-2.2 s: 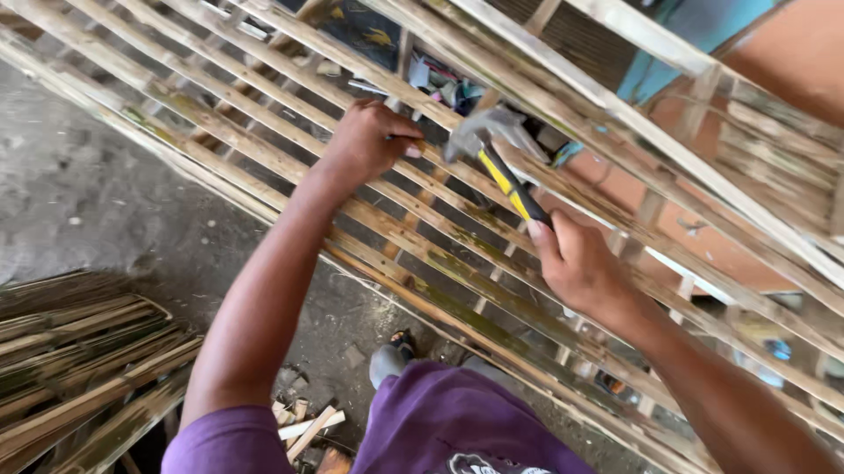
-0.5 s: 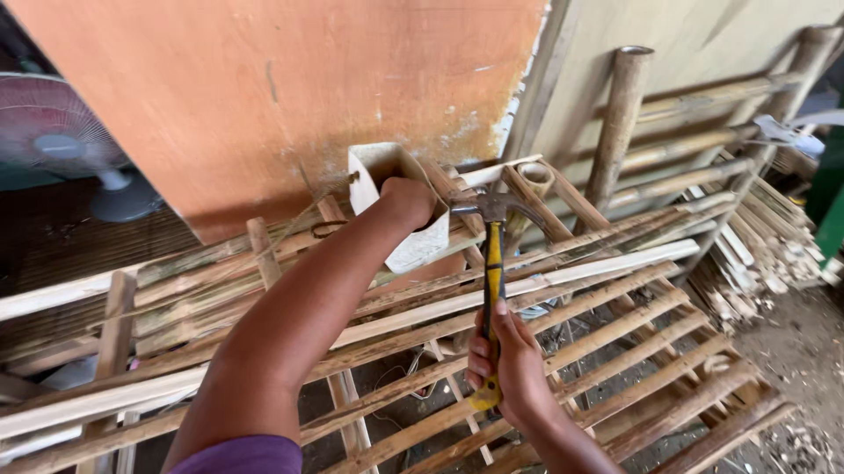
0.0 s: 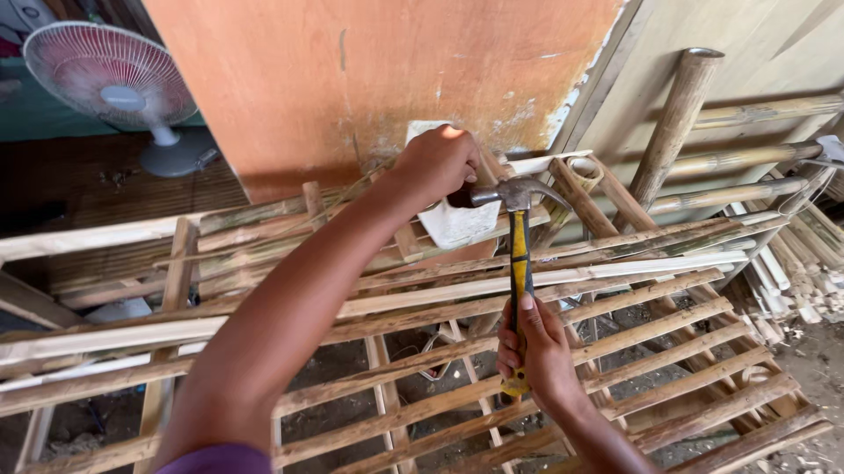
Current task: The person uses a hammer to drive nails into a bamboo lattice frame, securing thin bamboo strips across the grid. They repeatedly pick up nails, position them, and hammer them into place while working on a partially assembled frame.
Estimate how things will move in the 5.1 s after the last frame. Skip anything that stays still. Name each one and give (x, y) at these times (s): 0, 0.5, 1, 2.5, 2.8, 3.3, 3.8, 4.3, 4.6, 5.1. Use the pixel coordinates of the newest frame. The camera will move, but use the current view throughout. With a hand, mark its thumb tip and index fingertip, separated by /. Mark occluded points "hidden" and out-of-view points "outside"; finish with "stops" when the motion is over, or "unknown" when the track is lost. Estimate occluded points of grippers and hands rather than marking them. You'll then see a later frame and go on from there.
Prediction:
claw hammer with yellow and black handle: (520, 257) (190, 387) outside outside outside outside (312, 365) (545, 321) (573, 304) (566, 305)
left hand: (461, 174)/(463, 173) (31, 391)/(35, 378) outside outside outside outside (156, 361)/(152, 364) (465, 185)/(468, 179) (457, 194)/(460, 188) (442, 158)/(443, 155)
right hand: (526, 298)/(507, 320) (247, 430)/(265, 449) outside outside outside outside (337, 425)/(335, 441) (556, 377)/(533, 395) (583, 352)/(561, 368) (574, 353)/(553, 365)

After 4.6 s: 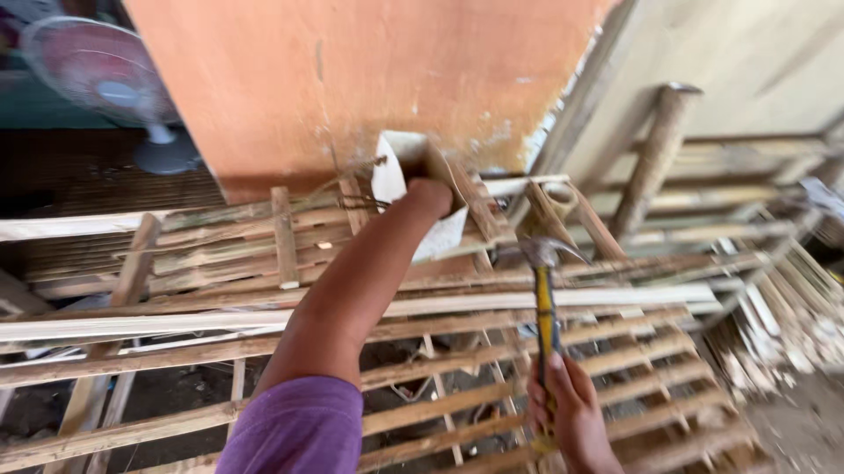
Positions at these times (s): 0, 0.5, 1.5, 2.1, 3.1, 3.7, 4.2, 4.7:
claw hammer with yellow and black handle: (545, 311) (539, 311) (623, 324) (600, 287) (663, 362) (678, 355) (664, 373) (653, 362)
left hand: (435, 211)/(437, 205) (423, 175)/(424, 172) (442, 336)/(452, 334) (466, 363)/(471, 355) (575, 337)/(583, 337) (577, 334)/(581, 329) (569, 355)/(569, 345) (564, 354)/(565, 346)
right hand: (555, 355)/(535, 372) (546, 355)/(528, 369) (622, 387)/(628, 407) (596, 339)/(600, 346) (721, 422)/(722, 445) (731, 418)/(737, 446) (721, 437)/(727, 460) (713, 417)/(714, 436)

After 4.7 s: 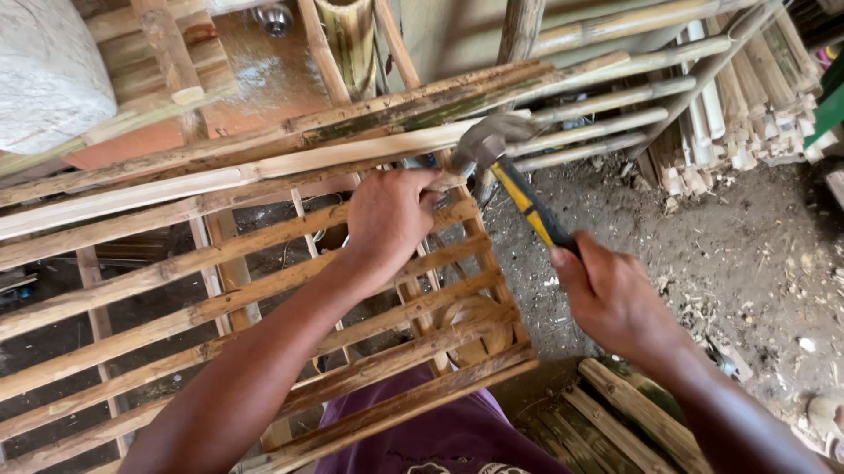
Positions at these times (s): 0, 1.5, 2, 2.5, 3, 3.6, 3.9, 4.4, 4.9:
claw hammer with yellow and black handle: (520, 198) (345, 136) (363, 119) (366, 84) (485, 204) (483, 196) (501, 175) (494, 172) (603, 152)
left hand: (434, 193)/(438, 183) (196, 9)/(185, 7) outside (226, 106)/(231, 100) (392, 160)/(395, 155) (397, 164)/(403, 160) (402, 167)/(402, 168) (399, 186)/(386, 190) (394, 183)/(377, 187)
right hand: (565, 255)/(567, 273) (385, 176)/(371, 212) (398, 168)/(388, 201) (414, 162)/(403, 186) (527, 264)/(538, 279) (532, 256)/(532, 277) (529, 247)/(533, 261) (538, 238)/(548, 254) (607, 234)/(587, 242)

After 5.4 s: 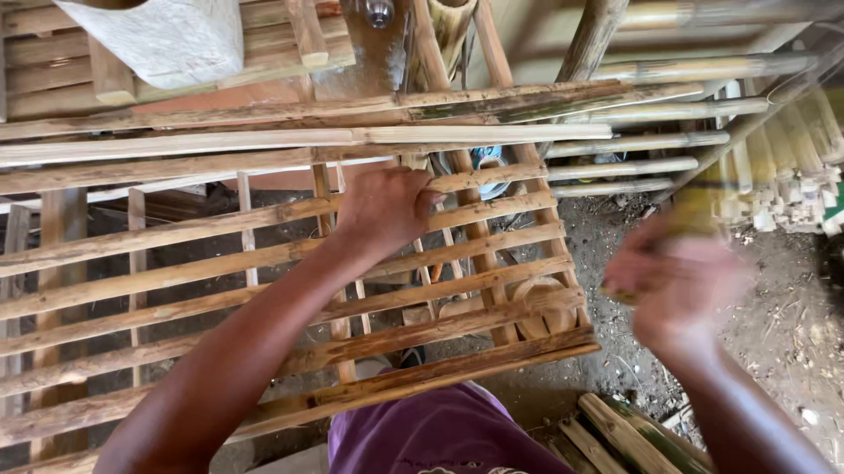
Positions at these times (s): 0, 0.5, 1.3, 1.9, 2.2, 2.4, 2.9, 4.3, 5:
claw hammer with yellow and black handle: (699, 204) (486, 132) (457, 136) (449, 91) (412, 207) (413, 196) (404, 188) (620, 119) (430, 146)
left hand: (436, 190)/(417, 203) (354, 105)/(361, 92) (312, 6)/outside (309, 64)/(316, 72) (316, 170)/(323, 162) (316, 179)/(322, 173) (323, 189)/(319, 187) (289, 170)/(276, 191) (279, 144)/(266, 184)
right hand: (630, 249)/(608, 249) (520, 193)/(499, 220) (479, 166)/(469, 202) (467, 143)/(457, 177) (458, 249)/(473, 257) (458, 241)/(476, 261) (446, 245)/(457, 248) (563, 189)/(517, 195) (465, 214)/(478, 226)

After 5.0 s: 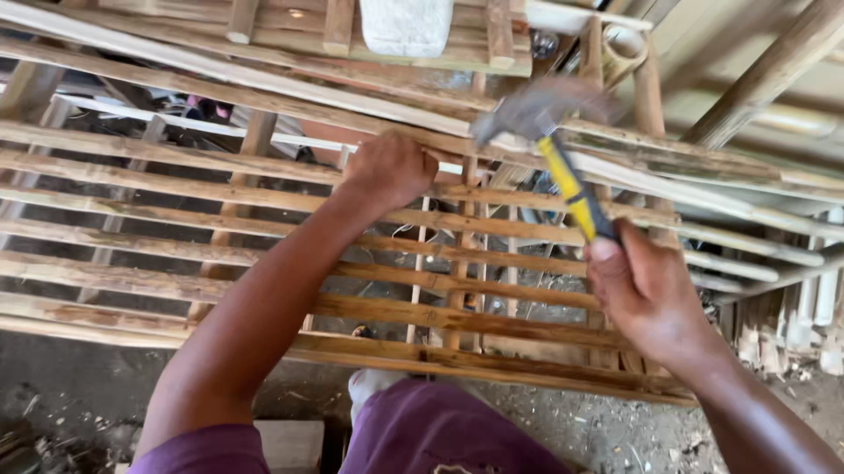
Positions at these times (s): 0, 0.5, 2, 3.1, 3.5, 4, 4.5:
claw hammer with yellow and black handle: (567, 184) (563, 185) (453, 188) (382, 197) (402, 168) (323, 151) (405, 137)
left hand: (422, 147)/(397, 178) (465, 42)/(469, 34) (283, 116)/(292, 122) (260, 190)/(266, 183) (246, 181)/(262, 173) (251, 178)/(259, 172) (242, 175)/(247, 176)
right hand: (587, 255)/(589, 269) (586, 226)/(560, 253) (478, 240)/(473, 264) (407, 262)/(418, 276) (382, 214)/(381, 226) (384, 211)/(398, 232) (434, 208)/(441, 226)

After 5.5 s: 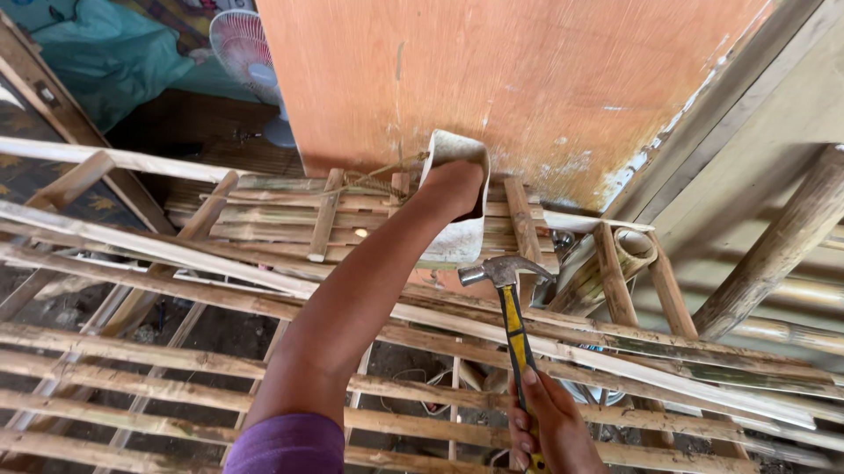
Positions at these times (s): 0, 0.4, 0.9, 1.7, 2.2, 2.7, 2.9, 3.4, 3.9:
claw hammer with yellow and black handle: (514, 328) (498, 338) (279, 388) (256, 403) (254, 394) (249, 392) (202, 361) (252, 374) (430, 356)
left hand: (466, 188)/(466, 191) (399, 180)/(394, 175) (146, 336)/(147, 329) (184, 372)/(181, 371) (128, 375)/(135, 370) (125, 370)/(135, 363) (122, 365)/(136, 362) (130, 370)/(136, 368) (257, 325)/(263, 320)
right hand: (527, 365)/(512, 393) (516, 380)/(506, 404) (318, 451)/(335, 463) outside (272, 465)/outside (213, 468)/(238, 468) (230, 438)/(245, 445) (231, 438)/(255, 434) (435, 416)/(426, 433)

